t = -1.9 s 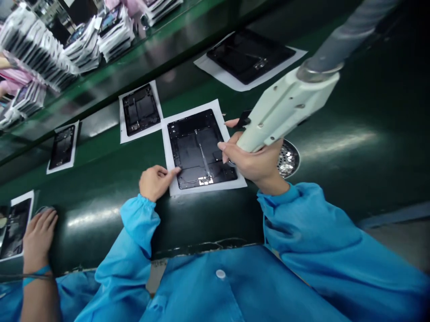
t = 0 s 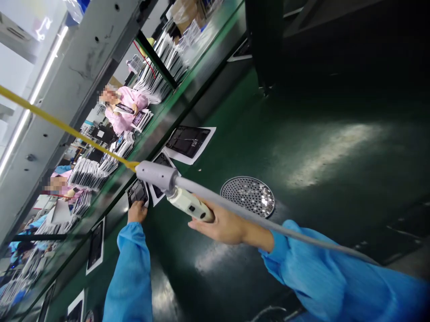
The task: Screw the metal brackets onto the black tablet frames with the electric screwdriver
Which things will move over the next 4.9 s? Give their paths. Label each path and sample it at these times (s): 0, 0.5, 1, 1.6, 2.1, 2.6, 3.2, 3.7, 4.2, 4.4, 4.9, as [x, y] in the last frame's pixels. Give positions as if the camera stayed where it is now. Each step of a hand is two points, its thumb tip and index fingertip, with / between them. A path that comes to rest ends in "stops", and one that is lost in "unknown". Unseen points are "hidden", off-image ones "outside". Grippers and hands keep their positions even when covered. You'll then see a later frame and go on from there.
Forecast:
pale green electric screwdriver: [190, 204] [204, 190] [247, 162] [230, 173] [225, 176] [224, 176] [228, 172] [229, 174] [231, 184] [232, 184] [217, 200]
black tablet frame on white sheet: [158, 207] [168, 216] [187, 212] [187, 211] [184, 211] [209, 231] [212, 234] [210, 233] [213, 229] [214, 229] [194, 209]
right hand: [192, 222]/[192, 217] [194, 211]/[207, 206] [215, 193]/[223, 182] [208, 199]/[211, 188] [205, 202]/[208, 188] [208, 203]/[209, 191] [209, 203]/[211, 192] [212, 201]/[212, 193] [213, 199]/[212, 195] [213, 198]/[212, 194] [197, 221]/[198, 205]

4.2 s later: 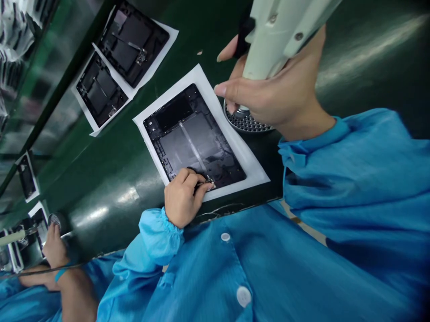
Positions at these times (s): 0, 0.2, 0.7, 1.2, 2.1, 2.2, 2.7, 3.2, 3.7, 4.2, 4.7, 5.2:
pale green electric screwdriver: [286, 31] [286, 33] [295, 19] [223, 69] hidden hidden outside outside [211, 85] [226, 122] [246, 61] [277, 31]
black tablet frame on white sheet: [193, 141] [193, 141] [180, 111] [176, 106] [189, 131] [187, 129] [186, 124] [183, 123] [173, 112] [181, 114] [191, 129] [191, 143]
left hand: [211, 183]/[205, 181] [211, 191]/[209, 185] [194, 158]/[199, 153] [196, 159]/[203, 150] [210, 180]/[208, 180] [207, 174]/[207, 170] [206, 169]/[205, 156] [205, 165]/[195, 148] [218, 171]/[194, 136] [217, 170]/[197, 137] [229, 191]/[199, 149] [164, 175]/[156, 165]
right hand: [213, 89]/[223, 71] [214, 88]/[225, 68] [189, 116]/[198, 80] [167, 147]/[178, 130] [214, 73]/[237, 51] [210, 78]/[228, 52] [206, 88]/[220, 62] [204, 86]/[221, 64] [163, 156]/[163, 137] [172, 166]/[174, 161] [180, 138]/[179, 112] [184, 121]/[191, 96]

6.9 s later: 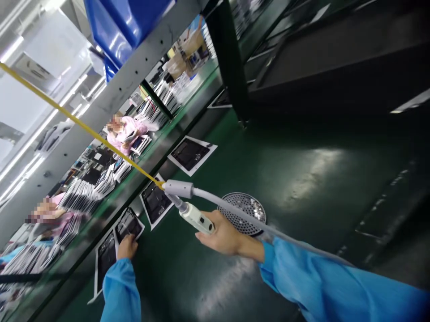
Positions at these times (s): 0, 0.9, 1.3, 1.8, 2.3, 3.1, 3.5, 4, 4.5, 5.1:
pale green electric screwdriver: [197, 219] [212, 183] [226, 175] [236, 175] [234, 177] [236, 177] [236, 175] [235, 175] [220, 199] [213, 217]
black tablet frame on white sheet: [128, 225] [197, 234] [198, 228] [197, 235] [203, 240] [206, 242] [206, 240] [207, 239] [204, 229] [197, 227]
left hand: [134, 242]/[138, 236] [223, 273]/[224, 263] [222, 271]/[225, 266] [228, 279]/[231, 269] [233, 291]/[240, 282] [222, 263]/[217, 259] [232, 275]/[233, 278] [237, 281]/[238, 278] [232, 268]/[235, 260] [231, 267]/[234, 260]
right hand: [198, 233]/[207, 232] [202, 208]/[206, 202] [209, 202]/[213, 194] [218, 199]/[218, 193] [217, 199]/[218, 193] [220, 201]/[219, 197] [220, 202]/[217, 197] [219, 203]/[217, 197] [202, 225]/[204, 215] [199, 249]/[198, 232]

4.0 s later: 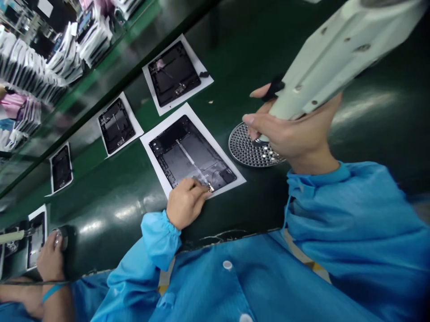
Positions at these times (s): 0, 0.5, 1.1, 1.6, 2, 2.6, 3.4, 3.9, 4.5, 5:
pale green electric screwdriver: [333, 58] [274, 101] [235, 131] [233, 140] [300, 63] [331, 33] [351, 17] [220, 132] [225, 135] [267, 104]
black tablet frame on white sheet: [191, 158] [190, 150] [184, 146] [184, 147] [185, 149] [184, 149] [183, 149] [181, 147] [181, 145] [187, 163]
left hand: [208, 193]/[208, 191] [206, 184]/[210, 178] [207, 183]/[211, 179] [206, 184]/[211, 179] [204, 183]/[206, 177] [204, 183]/[202, 175] [204, 181]/[203, 174] [207, 183]/[205, 173] [206, 183]/[205, 172] [180, 196]/[181, 189]
right hand: [241, 118]/[250, 106] [207, 140]/[218, 127] [189, 165]/[195, 148] [188, 169]/[196, 160] [218, 126]/[227, 110] [242, 96]/[260, 84] [240, 95]/[260, 82] [180, 165]/[184, 151] [184, 168]/[188, 155] [198, 149]/[205, 135]

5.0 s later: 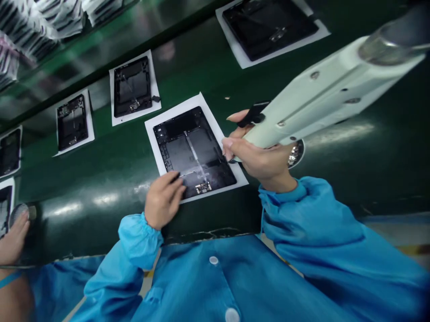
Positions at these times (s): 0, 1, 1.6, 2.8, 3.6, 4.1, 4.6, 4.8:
pale green electric screwdriver: [319, 97] [232, 126] [224, 129] [401, 50] [350, 66] [343, 68] hidden hidden
black tablet frame on white sheet: [193, 154] [170, 62] [107, 100] stops
black tablet frame on white sheet: [132, 87] [132, 87] [114, 82] [187, 131] [189, 132] [190, 133] [187, 135] [189, 137]
left hand: [179, 186]/[180, 180] [132, 78]/[122, 73] [117, 118]/[121, 115] [199, 169]/[201, 168] [207, 144]/[201, 144] [199, 140]/[196, 144] [192, 147]/[190, 150] [199, 158]/[196, 160]
right hand: [217, 138]/[229, 124] [216, 140]/[224, 143] [215, 146]/[229, 144] [285, 96]/[300, 84] [268, 104]/[280, 95] [267, 103]/[278, 95] [344, 57]/[331, 31] [306, 85]/[293, 51]

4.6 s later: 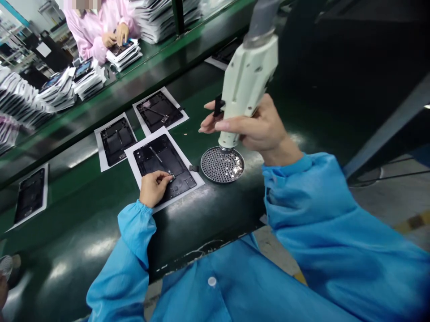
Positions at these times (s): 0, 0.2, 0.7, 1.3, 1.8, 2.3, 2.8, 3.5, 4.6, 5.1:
pale green electric screwdriver: [246, 85] [228, 91] [201, 139] [186, 150] [185, 161] [245, 109] [246, 109] [252, 108] [183, 155] [211, 136]
left hand: [172, 176]/[171, 178] [179, 184]/[178, 186] [179, 192]/[178, 192] [180, 192]/[184, 189] [181, 193]/[185, 190] [177, 192]/[177, 186] [176, 192]/[175, 186] [176, 191]/[175, 186] [181, 192]/[178, 188] [151, 189]/[150, 196]
right hand: [212, 125]/[211, 110] [199, 140]/[194, 122] [179, 174]/[175, 156] [158, 176]/[164, 166] [160, 182]/[164, 171] [196, 144]/[204, 136] [206, 132]/[214, 126] [203, 137]/[210, 128] [161, 177]/[162, 168] [177, 165]/[179, 154]

